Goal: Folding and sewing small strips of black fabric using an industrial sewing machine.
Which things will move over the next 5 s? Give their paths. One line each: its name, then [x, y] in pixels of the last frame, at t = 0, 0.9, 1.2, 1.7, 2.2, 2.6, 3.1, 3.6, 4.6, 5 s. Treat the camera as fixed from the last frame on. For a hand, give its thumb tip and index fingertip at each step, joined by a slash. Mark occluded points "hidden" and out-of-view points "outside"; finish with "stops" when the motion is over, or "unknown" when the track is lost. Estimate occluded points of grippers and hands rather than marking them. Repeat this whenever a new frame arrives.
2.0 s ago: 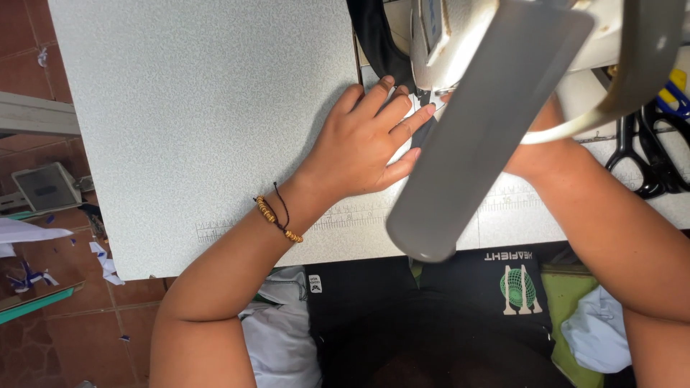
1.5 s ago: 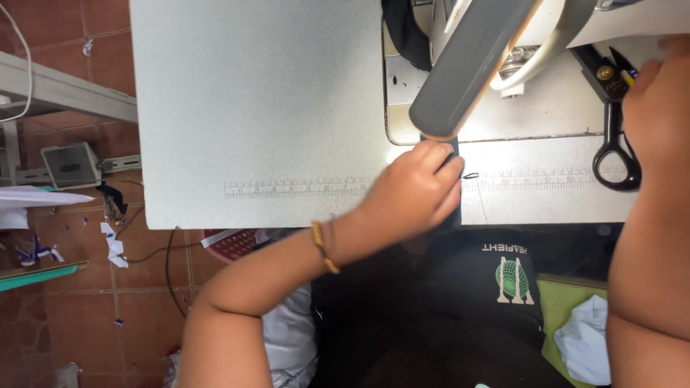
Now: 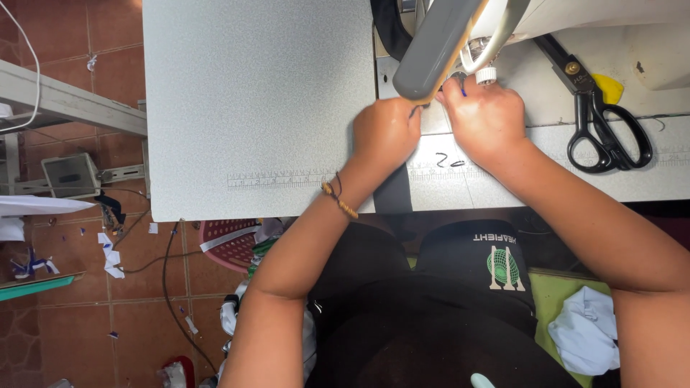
black fabric strip: [394, 183] [420, 240] [433, 264] [450, 272] [446, 270] [453, 241] [446, 224] [442, 230] [440, 223] [433, 228]
blue thread snips: [457, 88] [606, 74] stops
left hand: [412, 103]/[408, 125] [428, 224]/[387, 241] [463, 274]/[402, 274] [419, 242]/[431, 242] [422, 243]/[434, 242] [446, 256]/[439, 216] [449, 230]/[452, 214] [439, 217]/[407, 225] [439, 237]/[425, 194] [411, 230]/[410, 222]
right hand: [445, 94]/[457, 92] [430, 279]/[459, 286] [432, 270]/[460, 259] [499, 259]/[475, 283] [466, 261]/[459, 254] [455, 239]/[457, 239] [470, 227]/[460, 228] [461, 218]/[459, 220] [451, 226]/[451, 222] [460, 212]/[458, 203]

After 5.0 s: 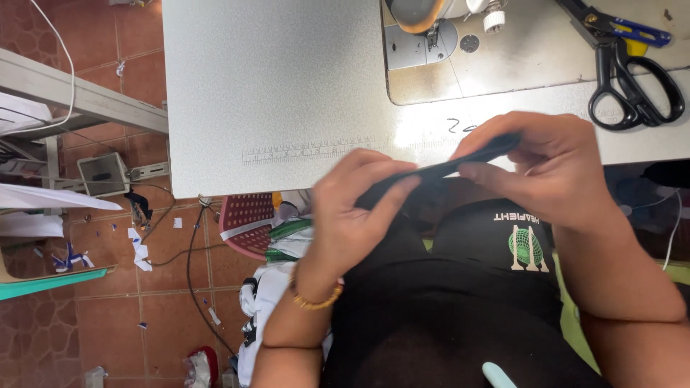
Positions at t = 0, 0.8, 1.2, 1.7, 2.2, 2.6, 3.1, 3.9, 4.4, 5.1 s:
black fabric strip: [437, 172] [344, 148] [342, 144] [343, 160] [342, 164] [341, 164] [343, 156] [344, 157] [345, 143] [355, 143]
left hand: [413, 173]/[413, 166] [407, 76]/[405, 74] [408, 64]/[409, 60] [403, 58]/[406, 70] [402, 62]/[403, 71] [404, 71]/[403, 80] [407, 42]/[401, 57] [405, 42]/[405, 45] [402, 43]/[412, 42] [415, 70]/[417, 44]
right hand: [465, 158]/[462, 148] [422, 64]/[449, 53] [430, 71]/[455, 63] [462, 122]/[480, 117] [465, 131]/[483, 127] [465, 132]/[481, 129] [468, 134]/[483, 131] [477, 127]/[490, 125] [467, 66]/[482, 63] [459, 34]/[472, 34]

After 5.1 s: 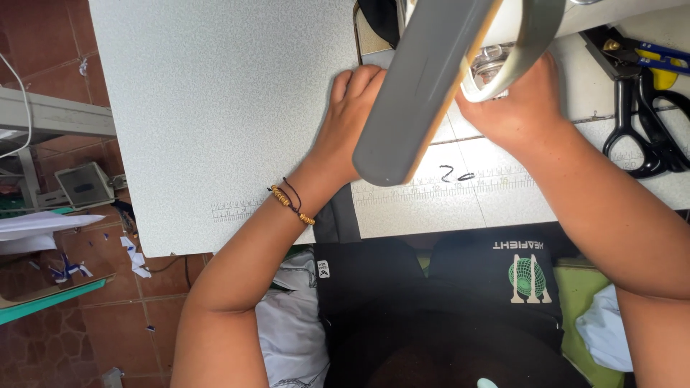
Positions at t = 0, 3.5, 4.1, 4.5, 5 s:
black fabric strip: [340, 207] [405, 166] [433, 230] [405, 232] [405, 194]
left hand: [403, 125]/[405, 93] [404, 139]/[406, 124] [417, 170]/[430, 170] [424, 165]/[410, 174] [411, 148]/[424, 145]
right hand: [454, 73]/[469, 75] outside [453, 291]/[432, 330] [394, 331]/[381, 320] [512, 81]/[512, 76]

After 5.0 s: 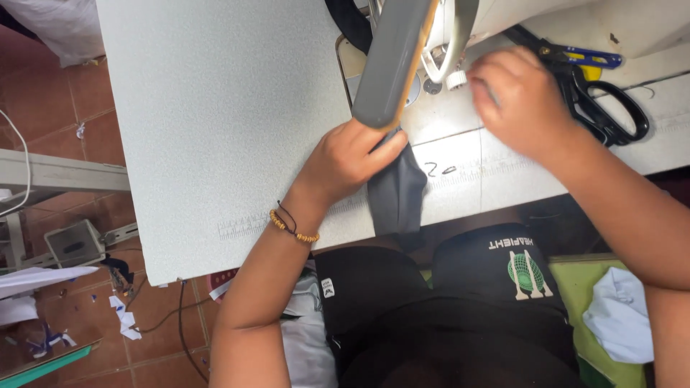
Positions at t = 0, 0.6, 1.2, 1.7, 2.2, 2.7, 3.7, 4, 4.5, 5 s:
black fabric strip: [397, 178] [402, 182] [406, 202] [409, 200] [415, 193] [411, 201] [399, 182] [404, 179] [401, 184] [408, 190]
left hand: [396, 136]/[407, 132] [404, 147]/[395, 129] [387, 122]/[391, 111] [394, 133]/[403, 128] [411, 158]/[400, 152] [383, 119]/[386, 120] [410, 140]/[402, 148] [403, 142]/[405, 146] [396, 134]/[388, 145] [411, 165]/[387, 154]
right hand: [472, 82]/[471, 79] [403, 126]/[407, 132] [408, 143]/[419, 148] [416, 140]/[432, 145] [410, 148]/[433, 151] [427, 156]/[447, 161] [400, 128]/[398, 129] [419, 113]/[417, 121] [417, 123]/[424, 131] [414, 131]/[434, 137]

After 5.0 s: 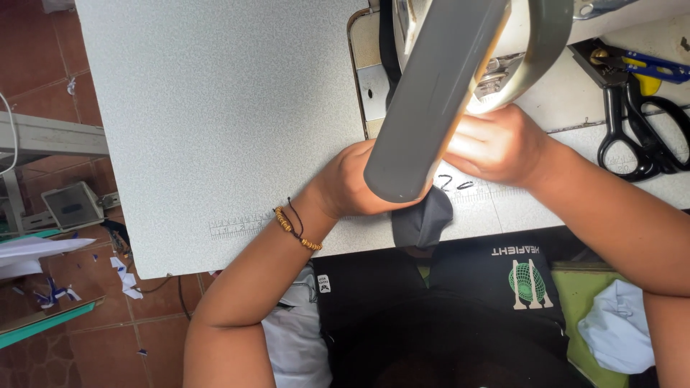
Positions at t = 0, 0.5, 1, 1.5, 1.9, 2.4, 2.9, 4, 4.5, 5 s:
black fabric strip: [420, 213] [423, 217] [418, 201] [417, 224] [422, 220] [408, 189] [414, 201] [400, 147] [385, 153] [379, 124]
left hand: [428, 189]/[402, 174] [413, 151]/[409, 131] [431, 164]/[424, 150] [422, 180]/[407, 199] [436, 189]/[438, 184] [423, 187]/[430, 185] [413, 163]/[417, 118] [402, 143]/[402, 164] [389, 149]/[395, 170] [410, 184]/[421, 175]
right hand: [435, 144]/[456, 151] [434, 176]/[459, 174] [439, 139]/[437, 134] outside/[445, 348] [421, 312]/[402, 317] [425, 153]/[420, 147] [439, 159]/[451, 159] [461, 138]/[455, 130] [448, 244]/[424, 216] [423, 159]/[410, 142]

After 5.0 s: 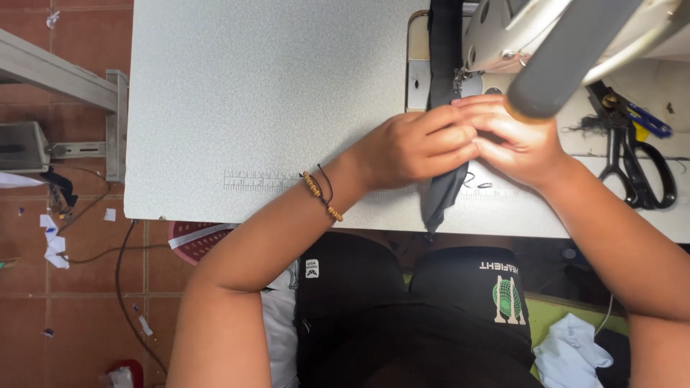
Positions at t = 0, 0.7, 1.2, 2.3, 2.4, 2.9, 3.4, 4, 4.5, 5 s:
black fabric strip: [444, 97] [451, 99] [455, 103] [449, 88] [449, 85] [452, 76] [455, 56] [447, 61] [445, 56] [453, 30]
black fabric strip: [415, 246] [415, 246] [415, 246] [415, 246] [415, 246] [430, 233] [426, 225] [428, 234] [429, 221] [425, 213]
left hand: [475, 150]/[480, 148] [477, 130]/[463, 141] [476, 154]/[464, 164] [454, 130]/[448, 147] [454, 123]/[443, 144] [460, 123]/[451, 138] [444, 120]/[441, 138] [458, 152]/[450, 118] [476, 148]/[473, 130] [467, 162]/[460, 143]
right hand: [468, 143]/[459, 125] [471, 135]/[465, 125] [475, 146]/[467, 138] [470, 142]/[469, 143] [475, 136]/[475, 138] [473, 130]/[474, 134] [477, 131]/[480, 140] [464, 156]/[483, 166] [469, 139]/[480, 142] [466, 118]/[472, 122]

